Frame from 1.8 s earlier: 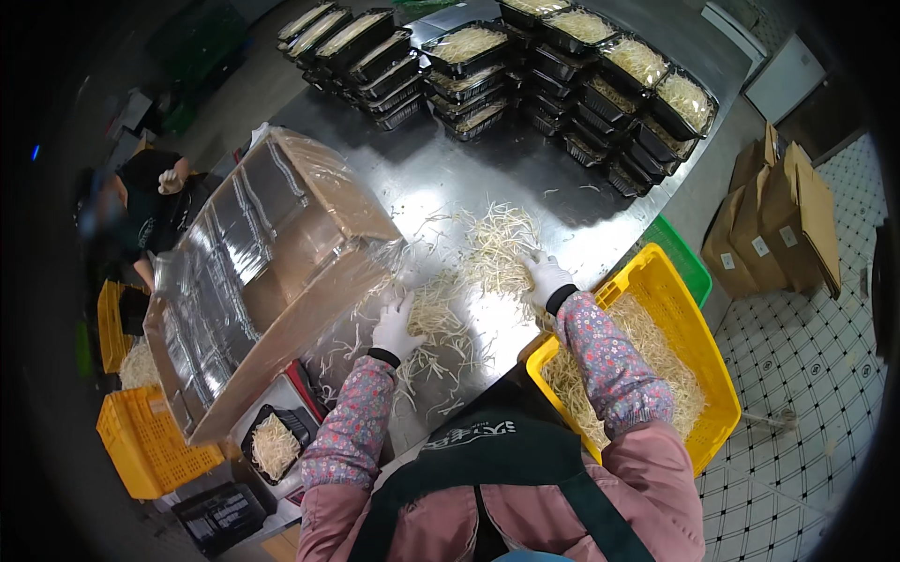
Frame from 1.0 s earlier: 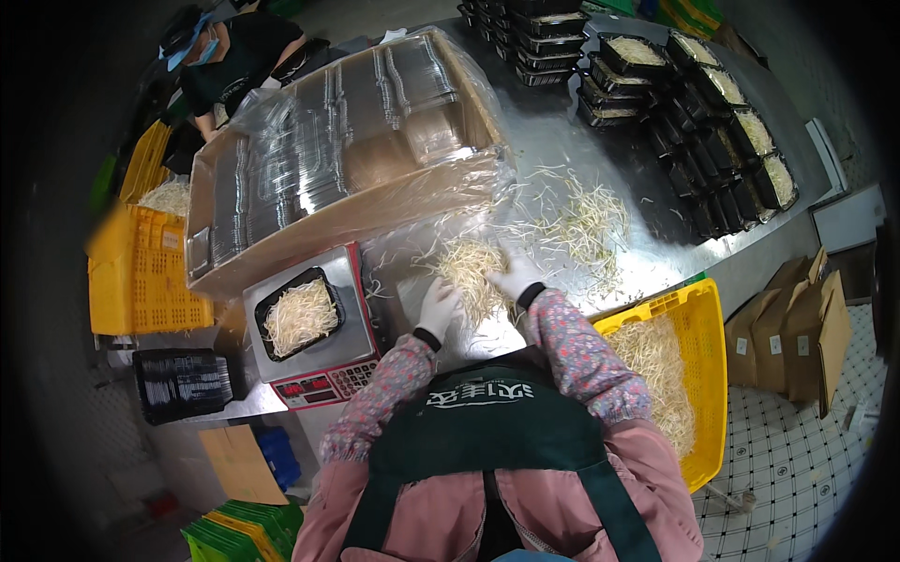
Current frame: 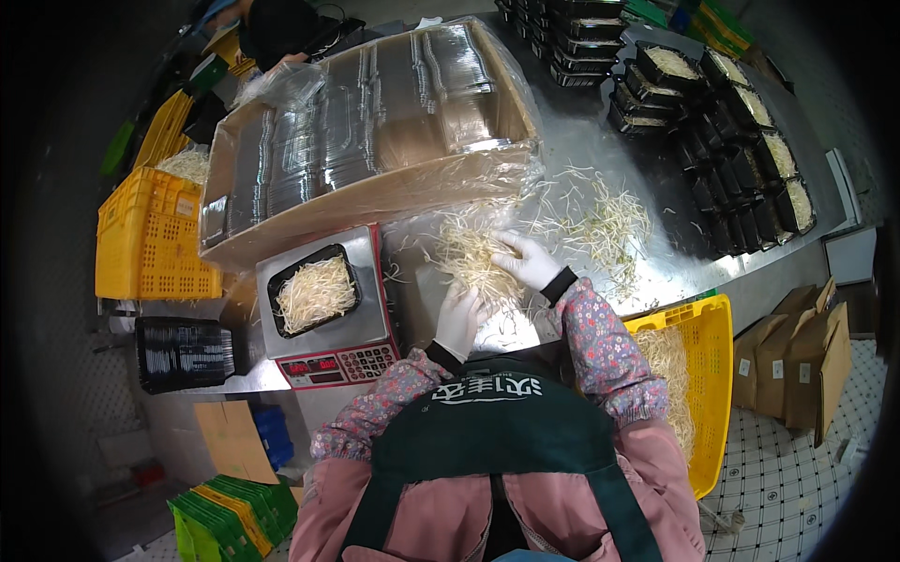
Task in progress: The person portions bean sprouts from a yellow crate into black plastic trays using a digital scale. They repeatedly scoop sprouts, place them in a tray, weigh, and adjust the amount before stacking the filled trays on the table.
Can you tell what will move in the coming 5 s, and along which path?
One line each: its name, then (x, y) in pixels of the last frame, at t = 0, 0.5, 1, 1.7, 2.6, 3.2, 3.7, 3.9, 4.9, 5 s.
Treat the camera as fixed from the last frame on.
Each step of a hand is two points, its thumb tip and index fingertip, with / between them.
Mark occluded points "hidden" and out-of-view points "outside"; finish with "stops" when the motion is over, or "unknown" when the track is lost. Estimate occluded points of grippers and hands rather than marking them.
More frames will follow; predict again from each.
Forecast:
bunch of pale bean sprouts: (475, 260) (487, 267) (495, 265) (488, 288) (491, 275) (476, 279) (486, 274) (492, 273) (446, 298) (446, 298)
left hand: (475, 293)/(471, 277) (470, 296)/(462, 245) (447, 286)/(445, 269) (460, 334)/(454, 292) (469, 303)/(476, 277) (459, 333)/(453, 330) (465, 361)/(465, 351) (456, 364)/(458, 353) (311, 293)/(305, 275) (311, 293)/(306, 276)
right hand: (497, 261)/(494, 231) (512, 299)/(514, 237) (551, 267)/(552, 245) (529, 296)/(540, 250) (520, 270)/(529, 256) (490, 304)/(498, 274) (510, 274)/(515, 261) (518, 273)/(521, 259) (331, 303)/(320, 269) (332, 303)/(321, 268)

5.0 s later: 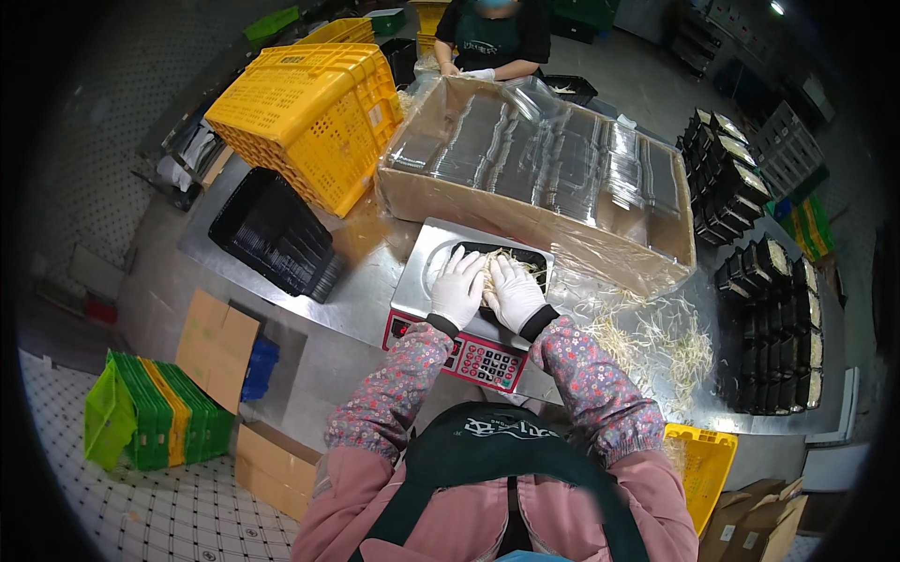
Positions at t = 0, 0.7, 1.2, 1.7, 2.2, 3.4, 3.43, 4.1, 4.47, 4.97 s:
bunch of pale bean sprouts: (616, 344) (616, 344) (616, 344) (616, 344) (607, 354) (591, 344) (592, 343) (574, 334) (574, 334) hidden
left hand: (481, 276)/(483, 259) (429, 237)/(422, 214) (504, 283)/(504, 259) (519, 287)/(522, 250) (571, 367)/(608, 332) (563, 386)/(569, 370) (561, 387)/(568, 372) (462, 338)/(468, 320) (382, 315)/(382, 298) (443, 261)/(422, 229)
right hand: (487, 295)/(495, 261) (597, 282)/(609, 247) (539, 288)/(540, 275) (645, 325)/(645, 324) (594, 380)/(625, 346) (614, 344)/(618, 339) (616, 343)/(619, 338) (552, 263)/(554, 251) (541, 275)/(537, 247) (506, 281)/(513, 246)

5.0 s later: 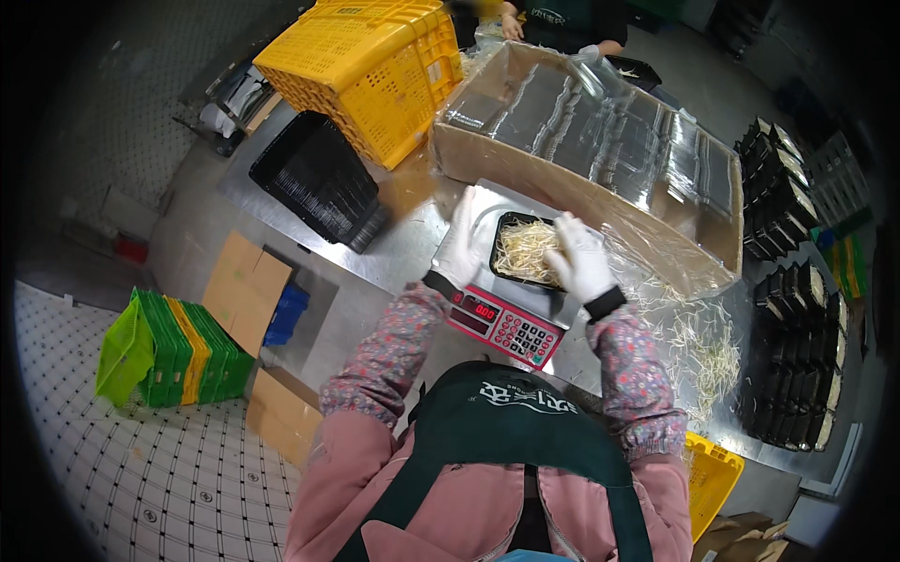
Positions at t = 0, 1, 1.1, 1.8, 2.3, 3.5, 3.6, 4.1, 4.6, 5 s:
clear plastic lid: hidden hidden hidden hidden hidden (556, 190) (549, 199) (540, 243) (533, 252) (532, 255)
left hand: (489, 225)/(470, 190) (508, 243)/(492, 210) (514, 244)/(499, 211) (513, 258)/(499, 216) (544, 261)/(548, 232) (510, 173)/(499, 149) (506, 172)/(503, 157) (503, 234)/(495, 226) (490, 229)/(490, 225) (492, 232)/(489, 232)
right hand: (551, 254)/(561, 220) (555, 241)/(558, 221) (542, 242)/(545, 220) (577, 230)/(569, 214) (529, 248)/(554, 225) (581, 192)/(588, 183) (573, 211)/(577, 184) (588, 243)/(593, 236) (568, 229)/(570, 237) (574, 229)/(575, 237)

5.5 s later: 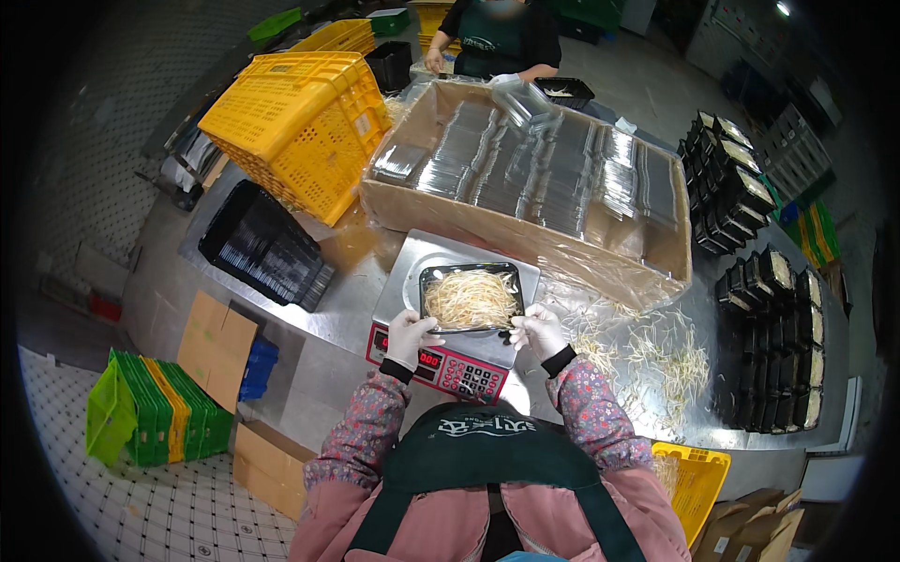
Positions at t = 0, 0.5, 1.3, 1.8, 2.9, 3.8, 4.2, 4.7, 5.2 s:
black plastic tray: (471, 298) (467, 291) (481, 303) (656, 343) (736, 326) stops
clear plastic lid: (471, 298) (467, 291) (478, 301) (652, 341) (737, 325) stops
black plastic tray: hidden hidden hidden hidden hidden (211, 216) (447, 273) (456, 278) (456, 278)
left hand: (431, 318)/(423, 320) (477, 317)/(498, 333) (460, 319)/(463, 340) (568, 369)/(567, 383) (468, 297)/(450, 273) (228, 239)/(218, 241) (417, 306)/(422, 298) (541, 394)/(577, 345) (577, 337)/(573, 333)
right hand: (516, 318)/(524, 317) (442, 269)/(456, 250) (499, 289)/(504, 286) (665, 360)/(661, 354) (716, 379)/(710, 371) (697, 394)/(702, 386) (688, 374)/(692, 365) (573, 392)/(618, 356) (619, 364)/(625, 356)

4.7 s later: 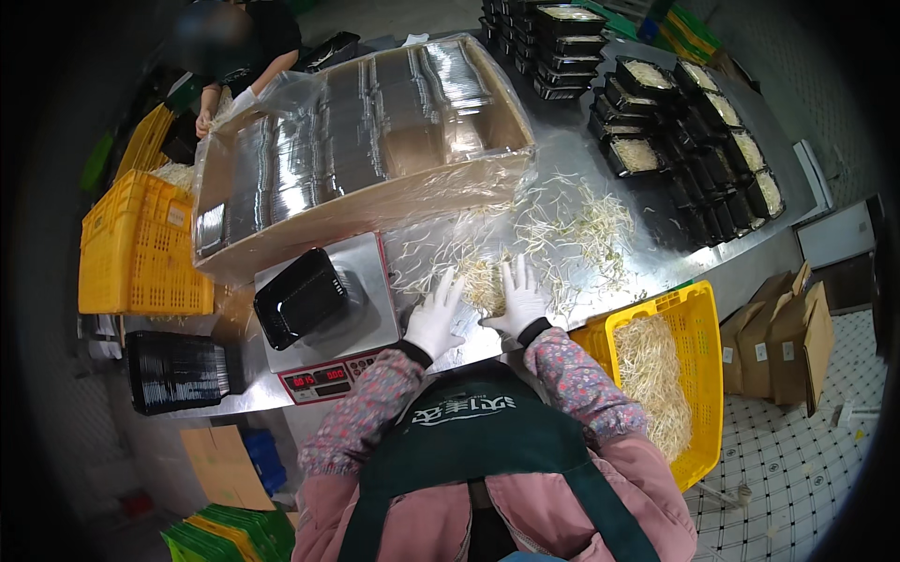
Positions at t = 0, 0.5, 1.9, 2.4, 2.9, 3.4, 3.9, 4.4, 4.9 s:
black plastic tray: (301, 298) (301, 298) (301, 298) (301, 298) (301, 298) (301, 298) (301, 298) (323, 289) (306, 296)
bunch of pale bean sprouts: (481, 285) (492, 258) (476, 281) (480, 289) (480, 291) (481, 298) (470, 295) (479, 216) (316, 299)
left hand: (456, 341)/(457, 277) (463, 265)/(458, 263) (448, 319)/(436, 296) (471, 334)/(466, 313) (468, 312)/(467, 295) (460, 314)/(464, 295) (313, 314)/(300, 300) (294, 323)/(282, 309) (286, 336)/(280, 319)
right hand: (493, 317)/(513, 258) (523, 263)/(526, 251) (521, 282)/(513, 261) (506, 293)/(498, 260) (503, 306)/(500, 288) (502, 291)/(500, 274) (477, 312)/(481, 291) (483, 242)/(481, 227) (476, 223)/(478, 197)

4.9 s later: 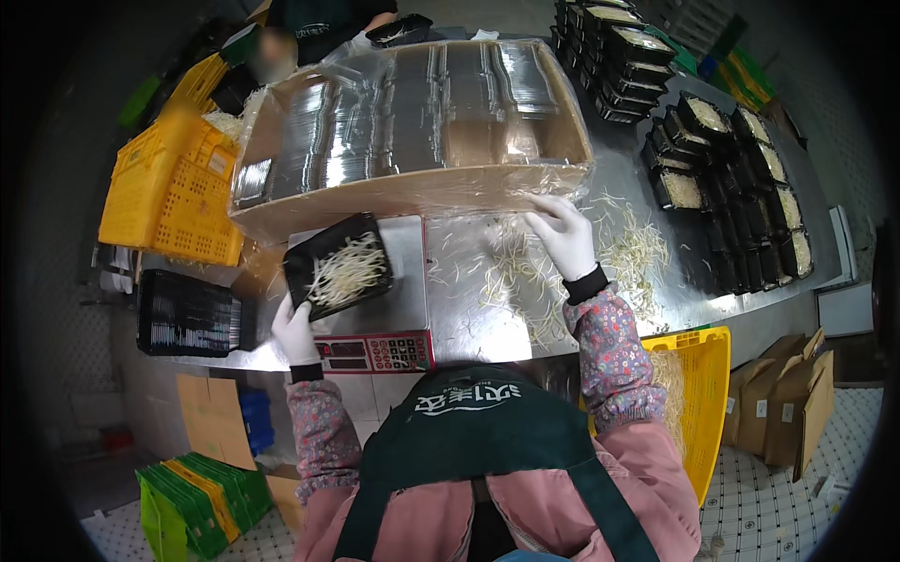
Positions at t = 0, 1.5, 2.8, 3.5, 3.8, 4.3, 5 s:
left hand: (309, 303)/(306, 285) (490, 298)/(493, 267) (590, 251)/(598, 222) (599, 218)/(599, 203) (591, 255)/(594, 222) (573, 295)/(594, 247) (577, 292)/(594, 259)
right hand: (526, 227)/(532, 202) (468, 326)/(468, 299) (662, 273)/(666, 267) (648, 237)/(655, 231) (625, 273)/(642, 251) (611, 310)/(637, 265) (599, 297)/(612, 270)

